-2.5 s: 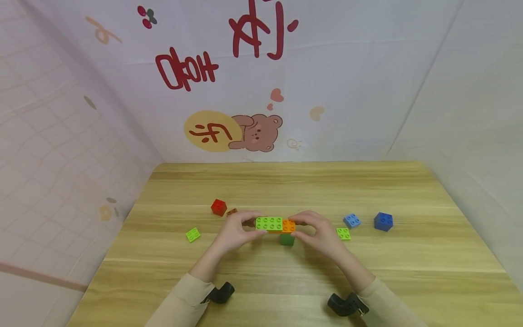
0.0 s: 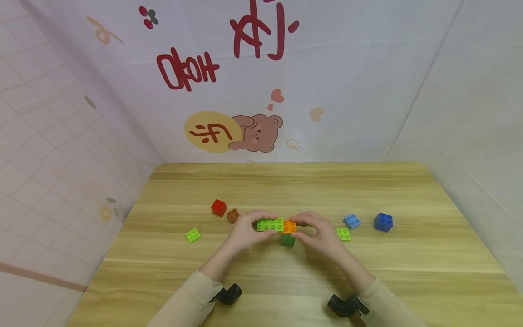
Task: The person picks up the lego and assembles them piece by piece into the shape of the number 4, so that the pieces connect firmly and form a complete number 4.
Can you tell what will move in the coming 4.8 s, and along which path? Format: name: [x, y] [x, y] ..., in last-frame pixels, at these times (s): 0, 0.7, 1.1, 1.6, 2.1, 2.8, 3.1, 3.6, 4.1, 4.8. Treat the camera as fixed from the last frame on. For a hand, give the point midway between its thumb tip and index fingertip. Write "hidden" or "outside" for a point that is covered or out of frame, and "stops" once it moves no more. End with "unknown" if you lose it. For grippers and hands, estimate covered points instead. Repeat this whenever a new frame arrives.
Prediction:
small lime green lego plate: [193, 235] [193, 235] [193, 235] [193, 235] [192, 235] [204, 235] [226, 236] [257, 231] [263, 233] hidden
left hand: [278, 225] [207, 223] [189, 226] [196, 235] [192, 235] [205, 238] [227, 238] [255, 233] [263, 228] [265, 227]

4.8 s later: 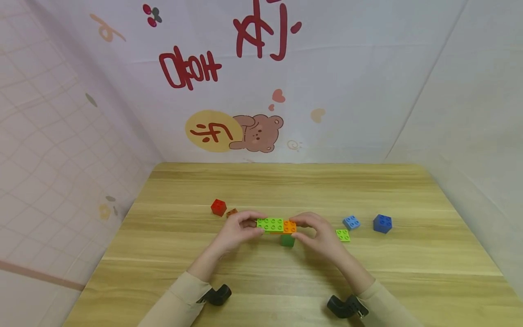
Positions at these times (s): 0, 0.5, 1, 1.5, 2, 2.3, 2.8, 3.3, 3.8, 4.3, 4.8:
small lime green lego plate: [342, 235] [342, 235] [342, 235] [342, 235] [342, 235] [342, 235] [342, 235] [343, 236] [335, 234] [318, 224] [302, 221]
right hand: [291, 229] [291, 229] [292, 229] [308, 229] [339, 234] [345, 236] [345, 237] [344, 237] [337, 235] [320, 228] [303, 224]

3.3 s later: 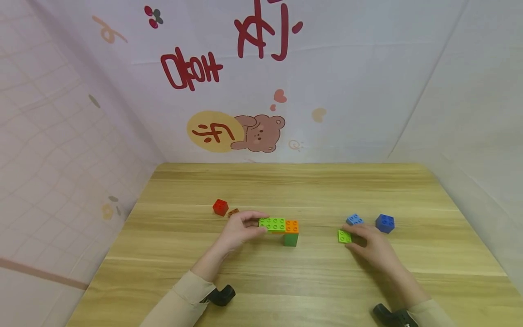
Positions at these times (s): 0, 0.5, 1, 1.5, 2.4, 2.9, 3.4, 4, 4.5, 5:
small lime green lego plate: [345, 236] [337, 234] [320, 224] [303, 222] [293, 223] stops
right hand: [346, 238] [339, 236] [322, 228] [305, 225] [293, 227] stops

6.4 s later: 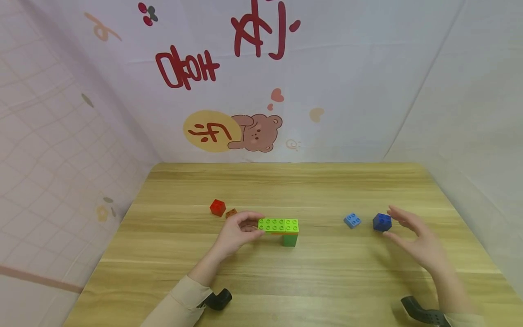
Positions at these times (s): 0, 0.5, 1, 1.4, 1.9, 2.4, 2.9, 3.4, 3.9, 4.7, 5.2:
dark blue lego brick: [382, 223] [382, 223] [382, 223] [382, 223] [383, 223] [383, 224] [361, 218] [324, 220] [304, 220] [295, 220] [295, 220]
right hand: [390, 222] [395, 222] [390, 221] [388, 220] [390, 221] [389, 224] [364, 219] [329, 220] [307, 220] [297, 222] [297, 221]

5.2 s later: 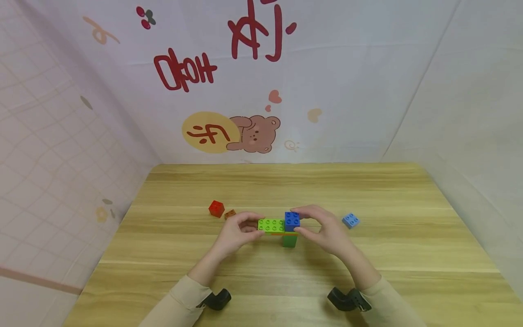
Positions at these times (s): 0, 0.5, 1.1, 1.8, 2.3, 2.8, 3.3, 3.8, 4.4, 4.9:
red lego brick: [217, 209] [217, 209] [217, 209] [217, 209] [217, 209] [217, 209] [217, 209] [216, 209] [220, 205] [244, 212]
left hand: [264, 227] [264, 227] [263, 227] [241, 210] [222, 199] [219, 204] [218, 206] [218, 208] [221, 204] [246, 211]

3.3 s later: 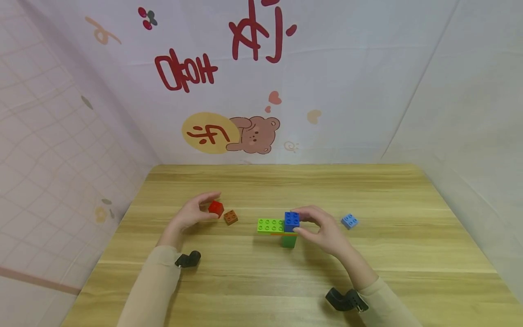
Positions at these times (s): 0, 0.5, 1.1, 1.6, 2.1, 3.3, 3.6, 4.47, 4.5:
red lego brick: [216, 209] [216, 209] [220, 205] [245, 211] [260, 218] [265, 219] stops
left hand: [218, 206] [217, 208] [220, 204] [246, 211] [262, 218] [267, 220] stops

